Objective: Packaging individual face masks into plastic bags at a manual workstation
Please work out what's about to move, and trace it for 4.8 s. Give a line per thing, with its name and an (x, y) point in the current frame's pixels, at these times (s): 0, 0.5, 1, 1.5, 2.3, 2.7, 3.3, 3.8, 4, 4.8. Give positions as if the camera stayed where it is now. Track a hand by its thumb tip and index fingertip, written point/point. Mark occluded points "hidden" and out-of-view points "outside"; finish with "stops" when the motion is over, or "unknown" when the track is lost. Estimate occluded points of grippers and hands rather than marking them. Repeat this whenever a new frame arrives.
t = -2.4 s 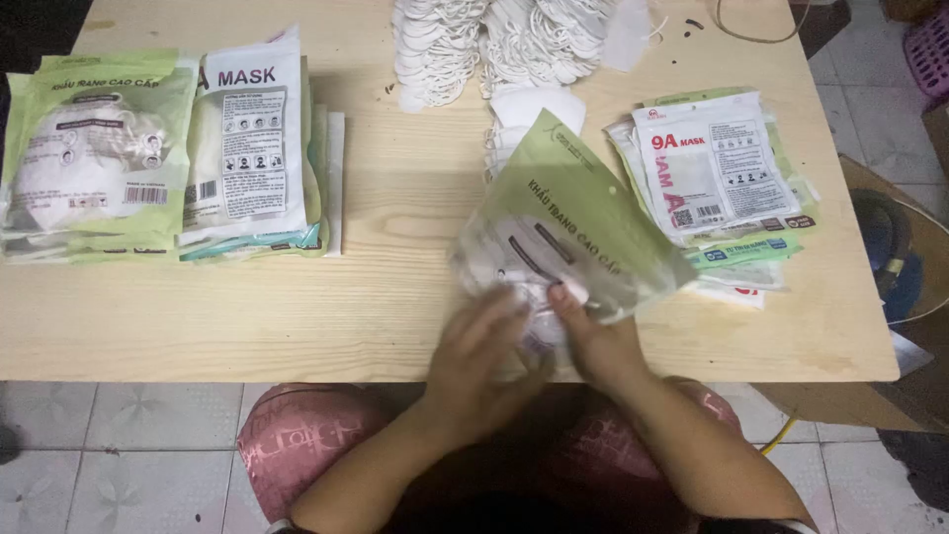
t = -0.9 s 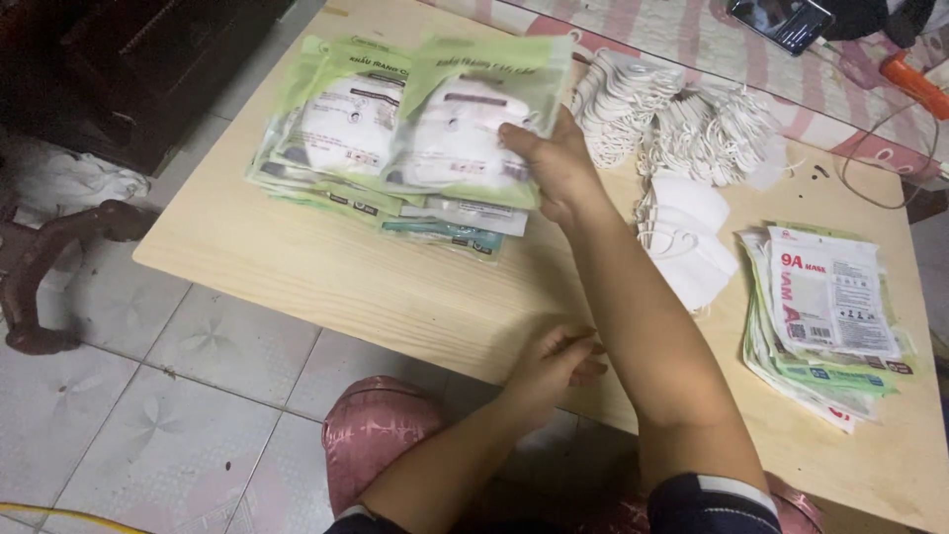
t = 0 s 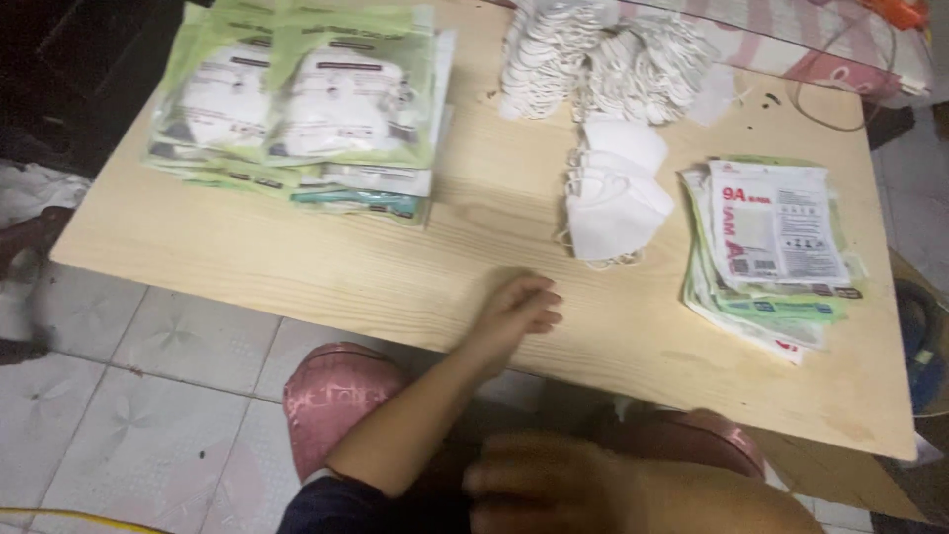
stack of white folded masks: hidden hidden hidden (587, 251) (543, 309) (529, 286) (543, 282) (555, 320) (555, 320) (535, 288)
white folded mask: hidden hidden hidden hidden (592, 234) (613, 239) (584, 291) (562, 326) hidden hidden
left hand: (551, 296)/(553, 287) (554, 277)/(555, 270) (541, 278)/(541, 267) (557, 282)/(540, 240) (524, 285)/(521, 281) (491, 262)/(507, 261) (509, 268)/(528, 258) (522, 291)/(544, 285) (536, 296)/(554, 289) (507, 269)/(523, 262)
right hand: (520, 387)/(514, 372) (611, 248)/(623, 215) (601, 299)/(604, 250) (603, 282)/(596, 275) (603, 257)/(635, 211) (651, 239)/(661, 215) (608, 299)/(596, 288) (574, 305)/(565, 294) (573, 298)/(565, 291) (584, 247)/(588, 233)

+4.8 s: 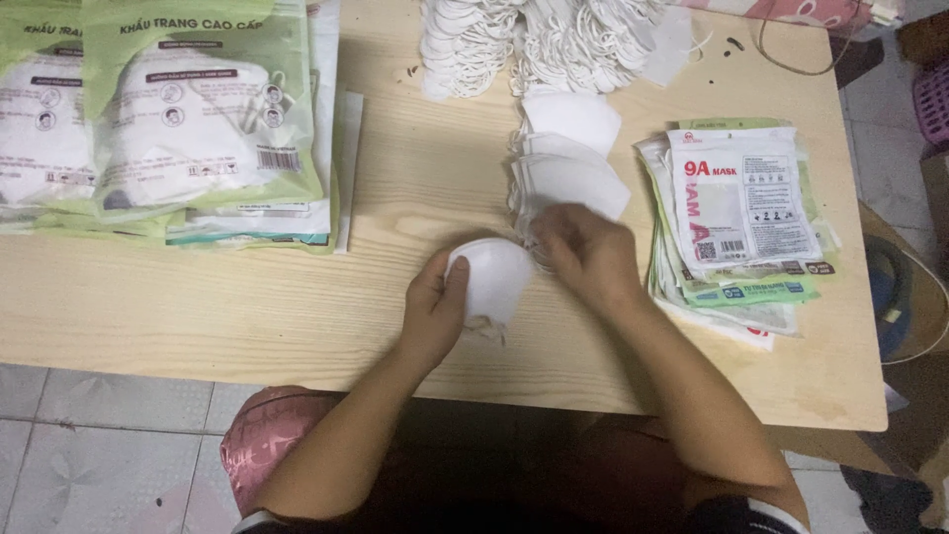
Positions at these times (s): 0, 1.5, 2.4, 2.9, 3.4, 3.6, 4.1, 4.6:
stack of white folded masks: (489, 279) (509, 302) (511, 304) (509, 296) (507, 297) (506, 297) (496, 293) (506, 298)
white folded mask: hidden (556, 214) (519, 303) hidden hidden hidden hidden hidden
white folded mask: hidden hidden (556, 207) (556, 207) (556, 207) (556, 207) (572, 235) (510, 298)
left hand: (455, 260)/(474, 249) (482, 270)/(497, 279) (474, 268)/(498, 269) (473, 267)/(491, 262) (471, 267)/(490, 263) (471, 266)/(490, 262) (464, 263)/(483, 258) (464, 259)/(485, 257)
right hand: (543, 228)/(548, 209) (571, 212)/(575, 198) (526, 269)/(524, 261) (558, 230)/(575, 180) (558, 236)/(586, 175) (563, 232)/(583, 181) (621, 199)/(615, 190) (521, 262)/(517, 255)

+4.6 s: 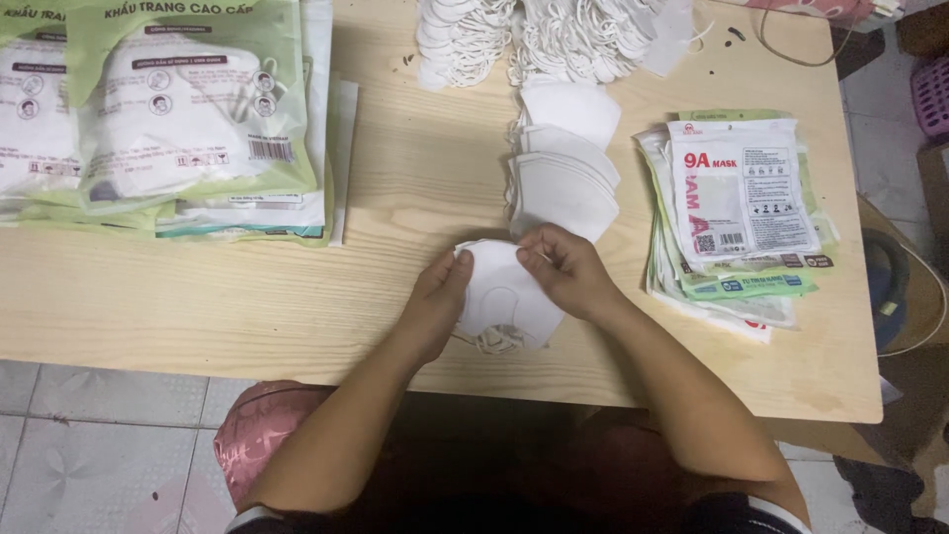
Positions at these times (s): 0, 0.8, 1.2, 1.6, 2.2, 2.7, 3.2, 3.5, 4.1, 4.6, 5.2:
stack of white folded masks: (507, 291) (504, 286) (500, 284) (487, 285) (503, 287) (505, 287) (498, 288) (507, 285) stops
white folded mask: hidden (556, 199) (557, 209) (535, 274) hidden hidden hidden hidden hidden hidden hidden
white folded mask: hidden hidden hidden hidden (559, 196) (559, 196) (561, 226) (514, 285) hidden hidden hidden
white folded mask: hidden hidden hidden hidden hidden hidden hidden (561, 195) (561, 195) (567, 204) (515, 291)
right hand: (522, 255)/(519, 247) (559, 227)/(579, 180) (589, 200)/(592, 191) (552, 248)/(551, 240) (536, 227)/(543, 203) (561, 219)/(582, 172) (601, 202)/(604, 204) (532, 258)/(530, 253) (554, 220)/(576, 174) (608, 191)/(609, 186) (524, 262)/(522, 257)

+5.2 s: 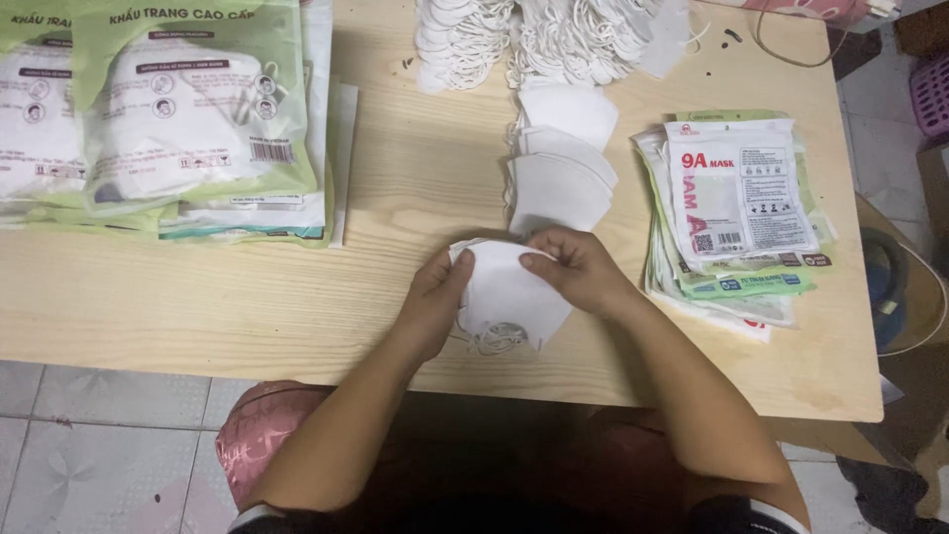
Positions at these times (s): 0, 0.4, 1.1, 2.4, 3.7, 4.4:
white folded mask: (564, 190) (564, 190) (557, 220) hidden hidden hidden
white folded mask: hidden hidden hidden (549, 193) (514, 264) hidden
right hand: (524, 262)/(522, 257) (546, 213)/(571, 170) (589, 199)/(587, 194) (555, 221)/(586, 166) (556, 228)/(554, 224) (531, 228)/(538, 217)

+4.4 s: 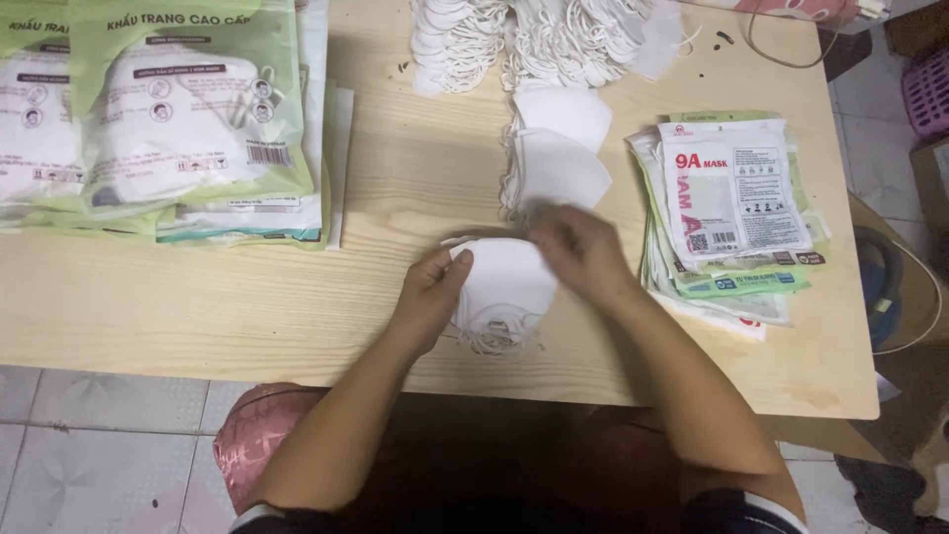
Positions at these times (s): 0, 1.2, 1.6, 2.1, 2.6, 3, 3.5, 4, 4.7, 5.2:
white folded mask: (564, 169) (585, 204) (526, 277) (510, 272) (518, 281) (510, 287) hidden hidden hidden hidden
small bunch of white masks: hidden hidden (551, 174) (551, 174) (551, 174) (551, 174) (549, 177) (544, 175) (588, 188) (548, 260)
right hand: (527, 229)/(534, 218) (651, 179)/(655, 173) (563, 252)/(566, 242) (553, 249)/(557, 241) (555, 251)/(554, 246) (537, 253)/(540, 250) (559, 209)/(597, 154) (552, 201)/(588, 157) (633, 179)/(650, 167) (573, 240)/(567, 223)

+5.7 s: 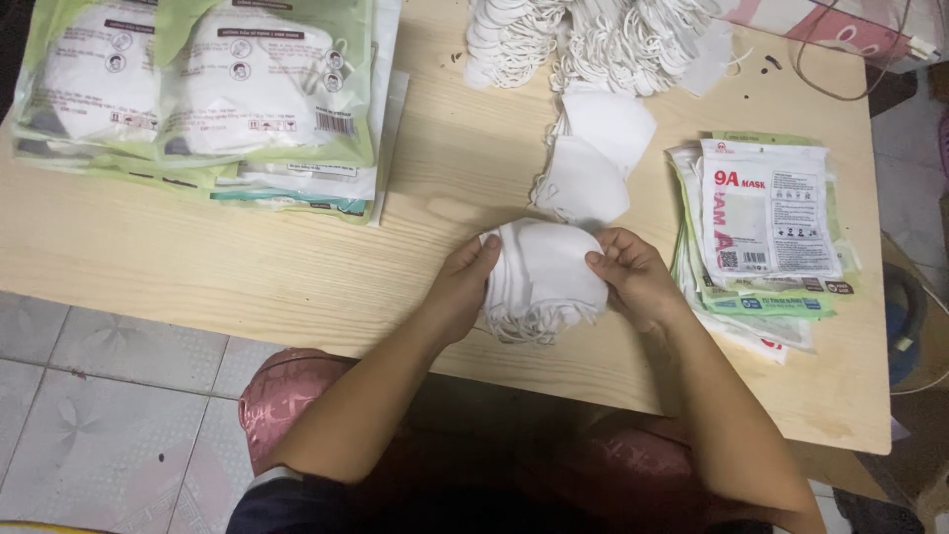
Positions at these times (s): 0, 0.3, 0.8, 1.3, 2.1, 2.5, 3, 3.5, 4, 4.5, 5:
small bunch of white masks: (583, 181) (583, 181) (583, 181) (583, 181) (581, 179) (591, 189) (560, 256) (547, 265) (545, 273) hidden hidden
left hand: (497, 235)/(515, 234) (488, 232)/(511, 234) (488, 241)/(508, 239) (488, 234)/(506, 240) (508, 251)/(520, 222) (508, 249)/(526, 236) (490, 229)/(519, 237) (498, 238)/(515, 232) (501, 239)/(519, 239) (506, 249)/(507, 238) (510, 258)/(509, 243)
right hand: (589, 254)/(591, 247) (584, 256)/(585, 247) (570, 262)/(570, 253) (597, 247)/(592, 248) (601, 205)/(630, 168) (634, 189)/(638, 177) (594, 237)/(592, 227) (589, 248)/(590, 241) (570, 246)/(582, 224) (599, 353)/(587, 353) (639, 265)/(630, 242)

